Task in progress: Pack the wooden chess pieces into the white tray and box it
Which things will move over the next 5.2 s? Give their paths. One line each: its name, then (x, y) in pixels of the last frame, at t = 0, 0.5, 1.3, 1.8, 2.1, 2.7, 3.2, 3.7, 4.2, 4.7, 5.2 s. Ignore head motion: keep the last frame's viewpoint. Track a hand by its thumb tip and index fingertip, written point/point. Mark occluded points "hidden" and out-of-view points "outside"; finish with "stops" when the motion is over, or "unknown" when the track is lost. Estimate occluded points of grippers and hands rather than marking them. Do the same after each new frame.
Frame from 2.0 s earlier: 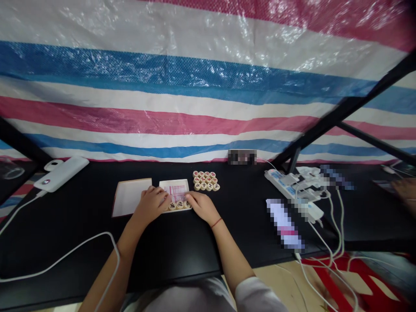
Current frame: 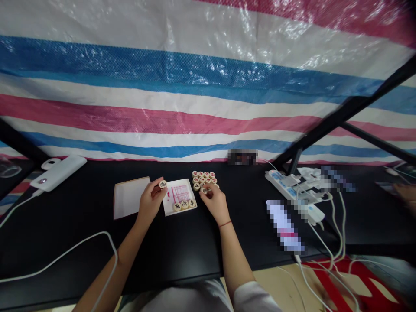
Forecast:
round wooden chess piece: (162, 184) (166, 184) (184, 199) (199, 192) stops
round wooden chess piece: (177, 205) (177, 205) (177, 205) (177, 205) (177, 205) (177, 205) (177, 205) (177, 205) (177, 205) (181, 203) (185, 201)
left hand: (167, 187)/(163, 179) (170, 189)/(166, 181) (183, 204)/(183, 197) (184, 209)/(185, 201) (179, 207)/(181, 201) (179, 207)/(181, 201) (179, 208)/(181, 201) (179, 208)/(181, 201) (177, 208)/(179, 199) (173, 204)/(171, 205) (182, 202)/(181, 199)
right hand: (202, 192)/(202, 188) (200, 197)/(199, 195) (184, 202)/(185, 198) (201, 194)/(200, 191) (202, 197)/(200, 195) (199, 198)/(197, 194) (200, 198)/(199, 196) (199, 197)/(199, 195) (184, 210)/(185, 194) (184, 210)/(184, 197) (184, 206)/(182, 198)

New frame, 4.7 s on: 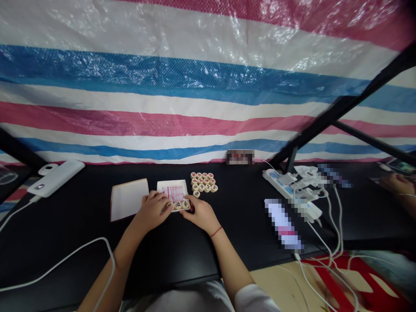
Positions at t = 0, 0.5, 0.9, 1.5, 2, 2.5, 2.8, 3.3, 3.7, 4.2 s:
round wooden chess piece: hidden (186, 204) (190, 198) (207, 194) (203, 196) (203, 197) hidden hidden hidden hidden
round wooden chess piece: (176, 205) (182, 202) (176, 197) (171, 193) (174, 196) (182, 203) (207, 194) (204, 195) stops
left hand: (172, 206)/(171, 207) (181, 203)/(180, 201) (177, 199)/(176, 195) (174, 197)/(172, 189) (177, 200)/(176, 192) (180, 206)/(185, 197) (180, 205)/(180, 194) (179, 205)/(179, 196) stops
right hand: (183, 212)/(184, 199) (183, 207)/(181, 199) (189, 202)/(185, 189) (207, 198)/(206, 191) (205, 198)/(204, 197) (181, 208)/(182, 202) (205, 198)/(205, 194) stops

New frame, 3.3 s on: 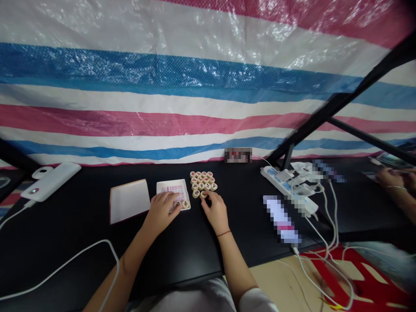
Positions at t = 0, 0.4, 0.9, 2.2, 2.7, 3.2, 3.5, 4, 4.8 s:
round wooden chess piece: hidden hidden hidden (180, 199) (179, 200) (180, 201) (185, 205) (210, 194) (209, 194)
left hand: (179, 205)/(179, 196) (178, 204)/(179, 197) (178, 204)/(179, 199) (181, 202)/(184, 199) (180, 201)/(183, 198) (181, 203)/(184, 200) (185, 206)/(185, 204) stops
right hand: (205, 198)/(202, 195) (204, 197)/(203, 195) (205, 197)/(203, 194) (183, 210)/(182, 201) (202, 201)/(203, 195) (211, 198)/(212, 192) (189, 214)/(186, 204) (210, 198)/(208, 192) (209, 199)/(208, 195)

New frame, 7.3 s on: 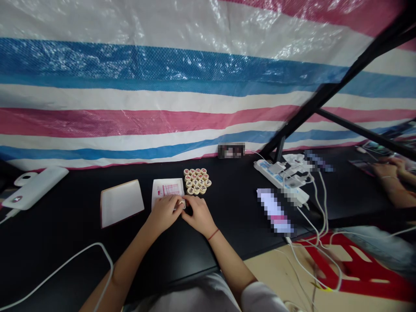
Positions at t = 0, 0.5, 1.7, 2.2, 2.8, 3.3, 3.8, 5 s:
white square tray: (168, 193) (168, 193) (168, 193) (168, 193) (168, 194) (169, 192) (168, 192) (166, 185)
red-edged box lid: (122, 203) (122, 203) (122, 203) (122, 203) (122, 203) (122, 203) (122, 203) (131, 192)
folded pink-printed paper chessboard: (169, 190) (169, 190) (169, 190) (169, 190) (169, 190) (169, 190) (161, 188) (202, 209)
round wooden chess piece: (181, 203) (178, 195) (208, 192) stops
left hand: (180, 203)/(181, 204) (180, 198)/(179, 194) (184, 206)/(187, 197) (181, 205)/(187, 199) (179, 204)/(184, 199) (168, 208)/(169, 209) (168, 207)/(169, 208) (159, 201)/(155, 200)
right hand: (183, 210)/(182, 199) (207, 194)/(207, 188) (207, 196)/(207, 192) (211, 193)/(211, 190) (210, 193)/(209, 187) (197, 194)/(193, 192) (164, 187)/(164, 184) (202, 208)/(201, 202)

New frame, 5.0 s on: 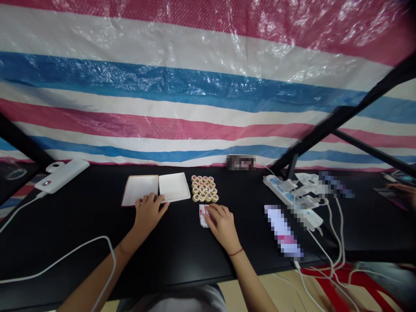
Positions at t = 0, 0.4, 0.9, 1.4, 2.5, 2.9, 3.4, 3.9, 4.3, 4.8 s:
left hand: (165, 202)/(162, 200) (166, 207)/(166, 208) (165, 209)/(162, 216) (167, 209)/(161, 218) (167, 209)/(163, 217) (166, 209)/(163, 217) (166, 208)/(162, 217) (166, 210)/(163, 217) (166, 202)/(168, 194) (167, 211)/(168, 211)
right hand: (207, 215)/(206, 209) (181, 213)/(182, 217) (170, 212)/(173, 217) (171, 213)/(174, 217) (171, 213)/(174, 218) (170, 212)/(173, 217) (169, 210)/(172, 214) (169, 212)/(171, 215) (171, 216)/(174, 221) (208, 233)/(206, 221)

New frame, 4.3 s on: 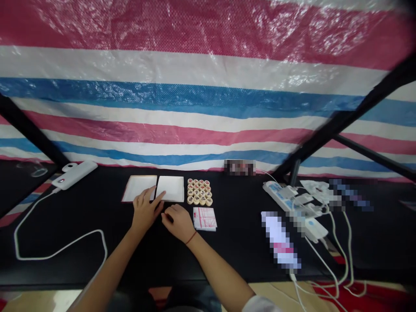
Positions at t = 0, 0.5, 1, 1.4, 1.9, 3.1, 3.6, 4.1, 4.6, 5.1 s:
white square tray: (170, 188) (169, 196) (168, 206) (167, 207) (169, 208) (169, 209) (169, 209) (169, 213) (169, 214) (168, 216)
folded pink-printed paper chessboard: (205, 218) (201, 219) (197, 223) (158, 216) (156, 213) (149, 218) stops
round wooden chess piece: (190, 181) (190, 181) (190, 181) (190, 181) (190, 181) (188, 181) (184, 185) (179, 188) (174, 192) (162, 200)
left hand: (160, 202)/(163, 195) (161, 211)/(163, 211) (160, 219)/(161, 222) (156, 214)/(159, 209) (154, 197)/(158, 192) (156, 195)/(159, 191) (155, 195)/(159, 193) (155, 196)/(160, 193) (162, 203)/(164, 195) (160, 206)/(164, 193)
right hand: (164, 216)/(166, 220) (198, 235)/(196, 223) (197, 230)/(193, 229) (168, 216)/(166, 216) (162, 209)/(164, 211) (181, 184)/(182, 179) (186, 181)/(185, 178) (161, 206)/(157, 201) (171, 196)/(167, 191) (162, 204)/(159, 203)

